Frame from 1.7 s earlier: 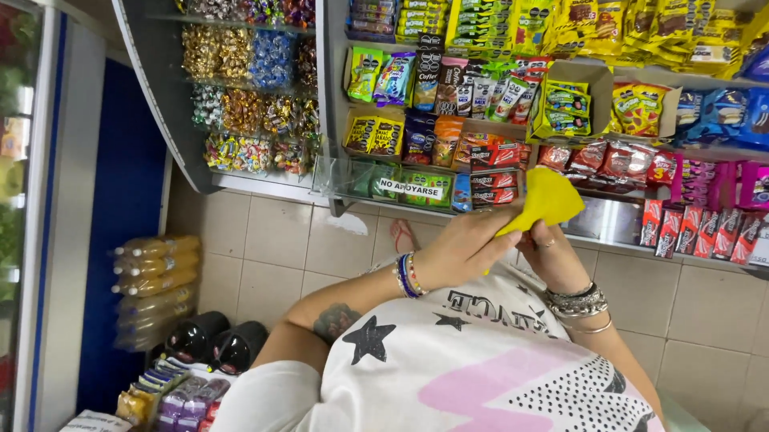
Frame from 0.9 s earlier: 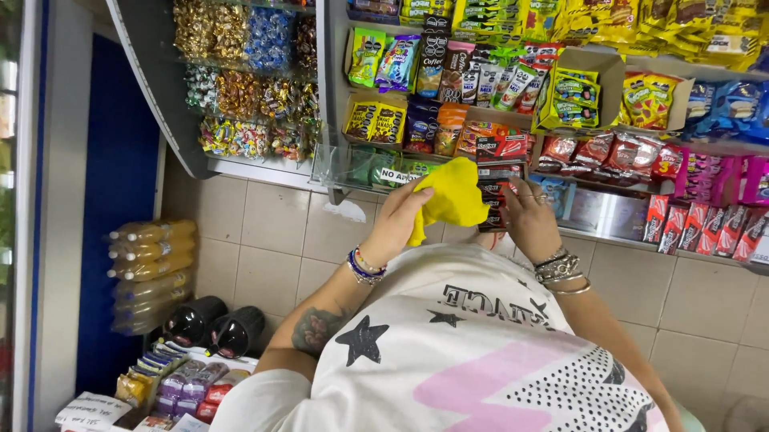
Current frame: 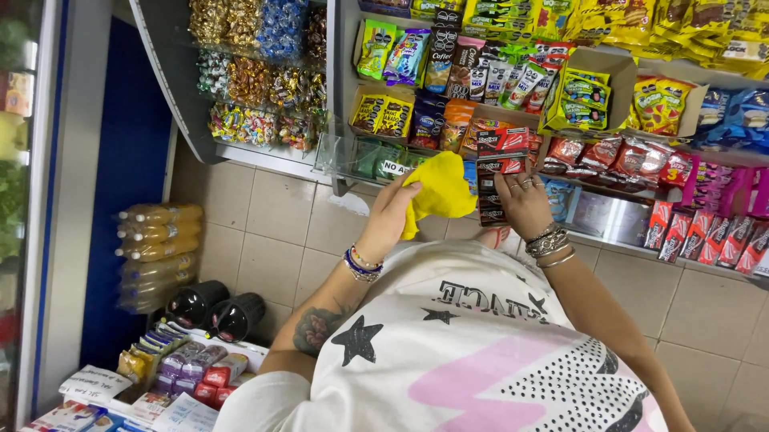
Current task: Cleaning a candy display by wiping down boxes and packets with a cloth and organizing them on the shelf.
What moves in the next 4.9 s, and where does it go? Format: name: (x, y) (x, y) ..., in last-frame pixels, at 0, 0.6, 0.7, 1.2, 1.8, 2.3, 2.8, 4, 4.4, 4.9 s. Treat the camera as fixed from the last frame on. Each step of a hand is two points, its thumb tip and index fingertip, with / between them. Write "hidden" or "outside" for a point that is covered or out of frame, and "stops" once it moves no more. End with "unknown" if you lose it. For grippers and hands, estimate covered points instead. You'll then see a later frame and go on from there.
yellow cleaning cloth: (440, 190) (440, 195) (441, 196) (442, 196) (448, 199) (458, 200) (467, 197) (528, 203) (528, 190) (520, 213)
red and black gum pack: (658, 226) (658, 226) (658, 226) (658, 226) (658, 226) (658, 226) (664, 221) (536, 242) (527, 248) (566, 217)
left hand: (422, 175)/(423, 166) (422, 183)/(423, 171) (421, 184)/(424, 172) (424, 185)/(428, 172) (430, 191)/(436, 174) (440, 189)/(443, 175) (455, 182)/(448, 171) (524, 210)/(526, 198) (511, 204)/(520, 189) (512, 215)/(526, 206)
right hand: (502, 190)/(498, 177) (497, 203)/(491, 187) (501, 193)/(496, 177) (500, 215)/(488, 190) (496, 227)/(485, 195) (497, 230)/(493, 190) (635, 253)/(646, 234) (516, 246)/(546, 203) (483, 280)/(526, 213) (522, 233)/(590, 192)

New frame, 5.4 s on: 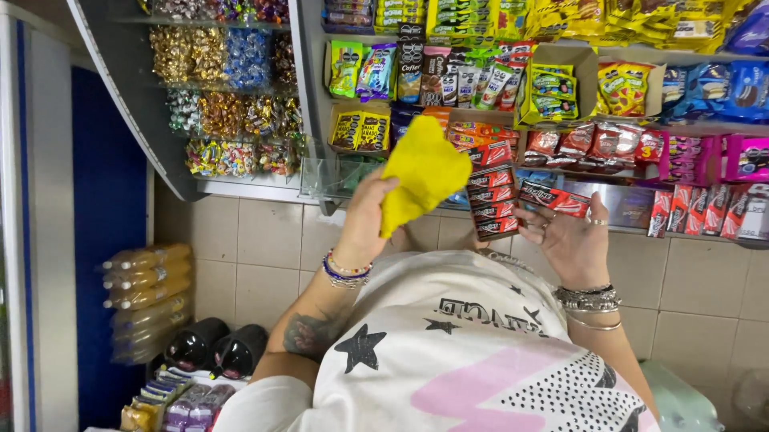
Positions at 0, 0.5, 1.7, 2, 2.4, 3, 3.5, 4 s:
yellow cleaning cloth: (423, 172) (355, 183) (364, 195) (405, 200) (492, 198) (590, 178) (592, 186) (574, 225)
red and black gum pack: (554, 199) (497, 216) hidden hidden hidden hidden hidden hidden
red and black gum pack: (660, 214) (660, 214) (660, 214) (660, 214) (652, 224) (666, 210) (671, 196) (688, 203)
left hand: (393, 181)/(399, 166) (328, 178)/(338, 166) (338, 184)/(342, 174) (379, 184)/(384, 180) (485, 185)/(472, 178) (573, 192)/(577, 179) (584, 185)/(587, 175) (569, 204)/(575, 203)
right hand: (597, 195)/(532, 197) (501, 212)/(506, 213) (594, 224)/(608, 218) (634, 232)/(626, 229) (642, 239)/(644, 242) (598, 240)/(608, 237) (605, 215)/(633, 198) (630, 210)/(667, 185)

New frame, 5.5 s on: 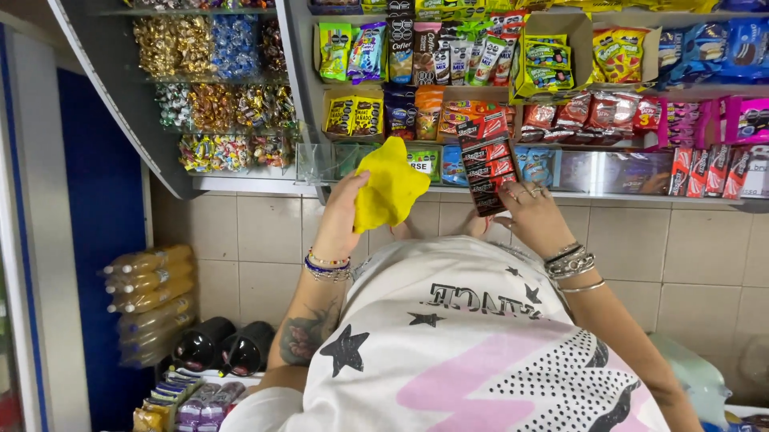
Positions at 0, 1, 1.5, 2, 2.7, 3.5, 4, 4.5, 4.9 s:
yellow cleaning cloth: (389, 185) (460, 155) (606, 180) (613, 187) (643, 186) (643, 196) (623, 163) (582, 180) (436, 173)
red and black gum pack: (679, 172) (662, 180) (660, 187) (654, 205) (633, 226) (700, 215) (599, 214) (617, 192) (606, 196)
left hand: (362, 170)/(368, 169) (452, 136)/(445, 137) (611, 183)/(600, 181) (610, 218)/(613, 191) (617, 186)/(634, 196) (628, 232)/(635, 218) (583, 176)/(610, 175) (564, 210)/(576, 181) (421, 165)/(411, 160)
right hand: (496, 219)/(499, 193) (650, 202)/(649, 194) (711, 182)/(704, 167) (607, 230)/(697, 176) (574, 236)/(660, 216) (634, 218)/(746, 214) (553, 241)/(626, 197) (580, 205)/(664, 176) (669, 209)/(591, 168)

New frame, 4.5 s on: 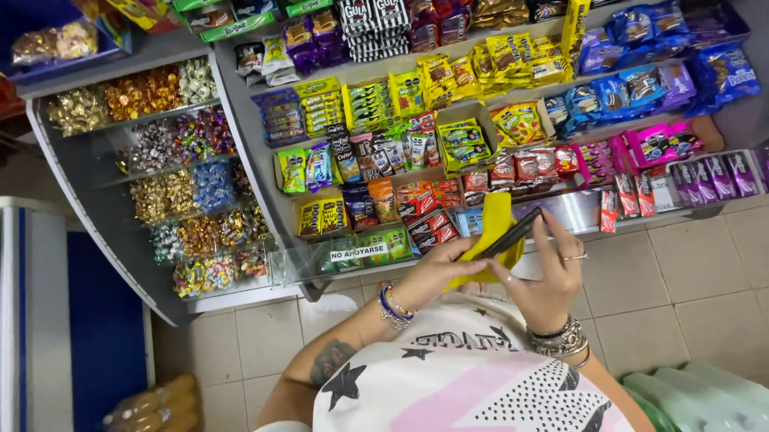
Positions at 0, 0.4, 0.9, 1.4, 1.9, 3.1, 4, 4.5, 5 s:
yellow cleaning cloth: (494, 232) (380, 253) (387, 272) (385, 269) (390, 263) (495, 253) (434, 245) (371, 228) (354, 267)
red and black gum pack: (507, 238) (512, 242) (458, 263) hidden hidden hidden hidden hidden hidden
red and black gum pack: (608, 211) (608, 211) (608, 211) (608, 211) (608, 211) (503, 223) (437, 277) (465, 235) (444, 230)
left hand: (486, 260)/(493, 233) (362, 249)/(359, 246) (359, 266)/(363, 259) (363, 267)/(368, 255) (370, 267)/(376, 252) (494, 250)/(491, 244) (429, 239)/(441, 232) (346, 225)/(360, 211) (330, 257)/(342, 245)
right hand: (488, 254)/(538, 217) (560, 241)/(498, 220) (460, 263)/(461, 251) (467, 275)/(468, 253) (575, 247)/(578, 223) (515, 218)/(523, 193) (443, 286)/(428, 249) (459, 241)/(476, 227) (449, 236)/(444, 226)

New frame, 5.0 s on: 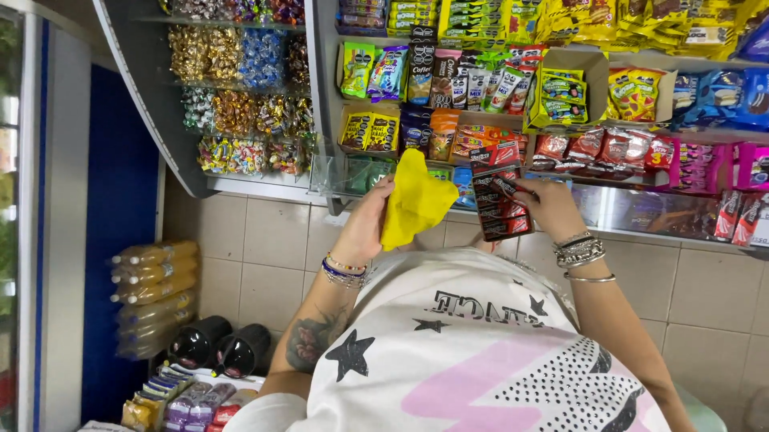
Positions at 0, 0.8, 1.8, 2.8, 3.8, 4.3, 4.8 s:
yellow cleaning cloth: (415, 199) (445, 205) (492, 183) (541, 206) (530, 196) (497, 212) (439, 199)
red and black gum pack: (727, 216) (727, 216) (687, 216) (591, 200) (558, 224) (613, 218) (584, 224)
left hand: (394, 181)/(406, 172) (430, 189)/(436, 182) (471, 153)/(489, 159) (546, 205)/(553, 183) (525, 201)/(540, 180) (480, 199)/(491, 181) (423, 193)/(432, 177)
right hand: (517, 196)/(514, 184) (510, 208)/(499, 189) (672, 239)/(670, 227) (553, 223)/(589, 168) (522, 245)/(570, 195) (665, 208)/(579, 188) (641, 245)/(563, 186)

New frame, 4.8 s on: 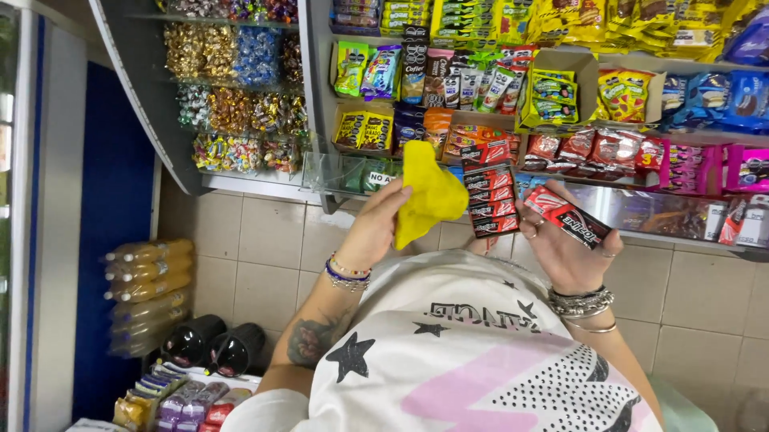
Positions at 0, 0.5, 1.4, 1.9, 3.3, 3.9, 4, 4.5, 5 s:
yellow cleaning cloth: (427, 193) (406, 197) (390, 191) (394, 187) (555, 176) (509, 197) (499, 194) (482, 186) (472, 219)
red and black Topline gum display box: (491, 194) (491, 194) (481, 185) (492, 168) stops
red and black gum pack: (567, 217) (497, 218) hidden hidden hidden hidden hidden hidden hidden
red and black gum pack: (732, 222) (732, 222) (732, 222) (732, 222) (608, 192) (539, 174) (533, 176) (475, 212) (529, 196)
left hand: (410, 187)/(420, 172) (387, 183)/(401, 174) (369, 175)/(383, 170) (378, 172)/(386, 165) (547, 177)/(558, 173) (510, 213)/(534, 217) (495, 212)/(518, 218) (435, 165)/(491, 173) (463, 198)/(480, 209)
right hand: (622, 238)/(549, 182) (482, 229)/(511, 196) (493, 229)/(489, 201) (575, 223)/(580, 217) (611, 200)/(633, 168) (531, 171)/(541, 138) (521, 175)/(531, 142) (467, 215)/(465, 182) (524, 189)/(529, 161)

